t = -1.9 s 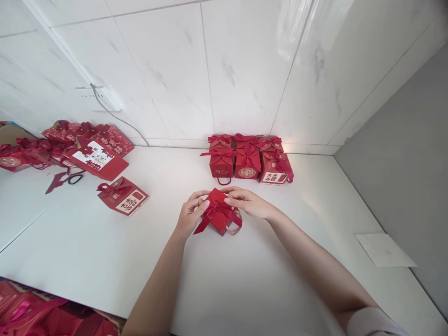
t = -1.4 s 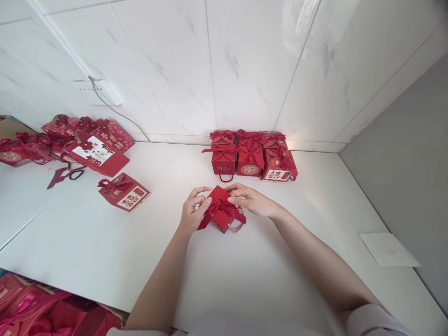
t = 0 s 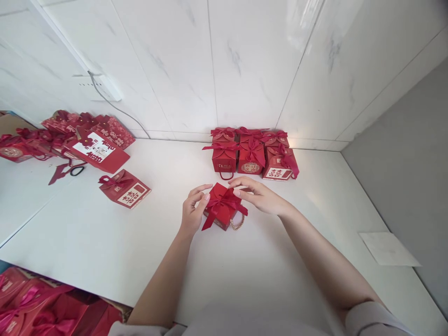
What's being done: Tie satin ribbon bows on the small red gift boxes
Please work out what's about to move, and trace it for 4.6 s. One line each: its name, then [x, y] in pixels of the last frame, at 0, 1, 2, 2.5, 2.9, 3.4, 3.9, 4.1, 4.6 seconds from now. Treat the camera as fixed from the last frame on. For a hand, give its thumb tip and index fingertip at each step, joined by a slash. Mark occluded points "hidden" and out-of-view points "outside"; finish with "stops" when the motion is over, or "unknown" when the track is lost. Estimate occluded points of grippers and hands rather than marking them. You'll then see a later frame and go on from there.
small red gift box with satin bow and gold rope handles: [222, 206] [223, 206] [226, 196] [220, 198] [221, 189] [222, 188] [225, 186] [229, 185] [204, 188]
left hand: [210, 195]/[209, 209] [220, 201]/[210, 210] unknown
right hand: [235, 192]/[232, 195] [243, 215]/[255, 221] [240, 204]/[235, 194] [239, 207]/[233, 187] [233, 205]/[234, 178] [234, 204]/[234, 179] [233, 205]/[243, 175] [229, 208]/[249, 176] [230, 205]/[225, 201]

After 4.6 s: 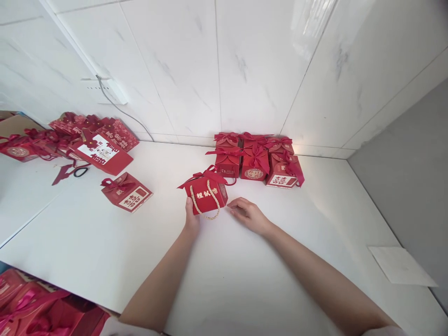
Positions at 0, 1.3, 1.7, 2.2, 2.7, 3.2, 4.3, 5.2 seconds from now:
small red gift box with satin bow and gold rope handles: [207, 193] [220, 201] [220, 200] [216, 194] [189, 185] [184, 185] [207, 191] [227, 206]
right hand: [233, 212]/[228, 207] [234, 215]/[228, 195] [234, 214]/[231, 193] [229, 221]/[237, 190] [231, 217]/[226, 216] [230, 217]/[226, 216] [242, 201]/[240, 188] [257, 192]/[248, 188]

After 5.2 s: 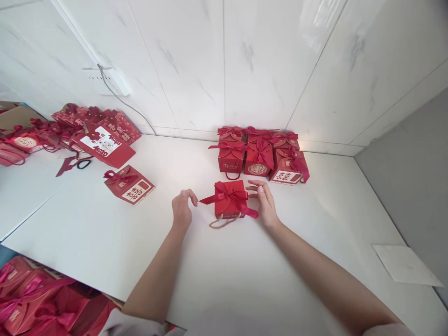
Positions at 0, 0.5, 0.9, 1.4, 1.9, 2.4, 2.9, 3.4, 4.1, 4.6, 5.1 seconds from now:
small red gift box with satin bow and gold rope handles: [230, 201] [229, 200] [229, 203] [230, 206] [229, 206] [229, 206] [231, 207] [231, 207] [232, 209] [223, 192] [222, 194]
left hand: [188, 193]/[197, 204] [215, 210]/[213, 214] [201, 194]/[205, 190] [228, 197]/[221, 201] [224, 196]/[219, 206] [222, 196]/[215, 205] [223, 190]/[220, 205] [235, 204]/[233, 205] [227, 236]/[210, 184] unknown
right hand: [260, 187]/[251, 183] [242, 193]/[244, 197] [239, 198]/[241, 204] [242, 200]/[246, 208] [243, 199]/[247, 208] [243, 199]/[246, 207] [244, 194]/[245, 205] [244, 183]/[241, 199] [249, 184]/[239, 188] [241, 201]/[242, 196] [237, 206]/[240, 189]

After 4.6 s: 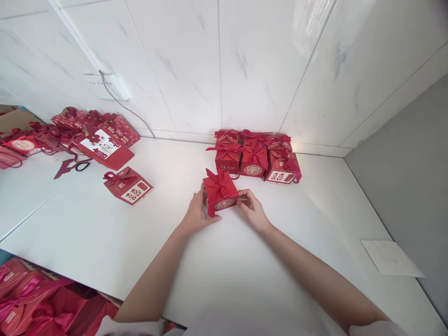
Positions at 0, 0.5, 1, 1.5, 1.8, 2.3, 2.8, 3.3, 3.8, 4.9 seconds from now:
small red gift box with satin bow and gold rope handles: [221, 192] [220, 195] [222, 194] [222, 194] [204, 181] [188, 179] [202, 183] [214, 192] [221, 193] [228, 189]
right hand: [238, 201]/[238, 196] [234, 204]/[236, 189] [238, 203]/[237, 181] [239, 203]/[238, 182] [241, 203]/[235, 186] [230, 215]/[225, 212] [232, 210]/[226, 201] [236, 205]/[231, 195] [242, 205]/[237, 184] [245, 192]/[243, 183]

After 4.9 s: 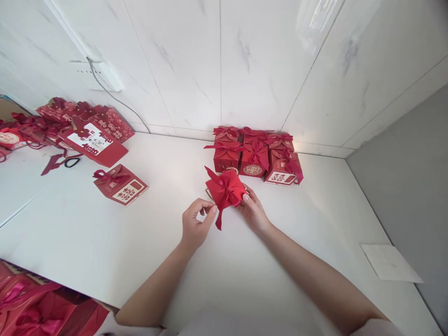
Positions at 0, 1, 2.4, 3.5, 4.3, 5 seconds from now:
small red gift box with satin bow and gold rope handles: [226, 190] [226, 192] [224, 194] [223, 194] [220, 202] [219, 202]
left hand: [213, 207]/[214, 213] [232, 227]/[231, 232] [201, 200]/[196, 229] [225, 220]/[216, 230] [194, 195]/[197, 200] [196, 195]/[195, 204]
right hand: [244, 194]/[242, 184] [246, 193]/[239, 184] [245, 195]/[240, 185] [243, 197]/[242, 184] [241, 197]/[233, 190] [239, 198]/[233, 190]

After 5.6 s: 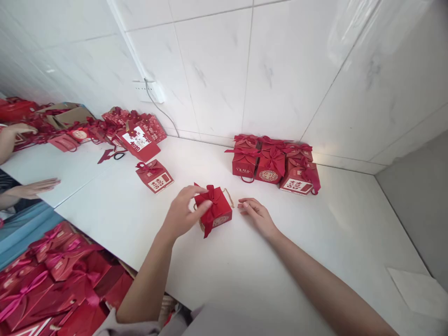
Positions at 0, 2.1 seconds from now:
small red gift box with satin bow and gold rope handles: [214, 208] outside
left hand: [208, 202]/[208, 192] [72, 292]/outside
right hand: [245, 204]/[238, 209] [246, 216]/[244, 217]

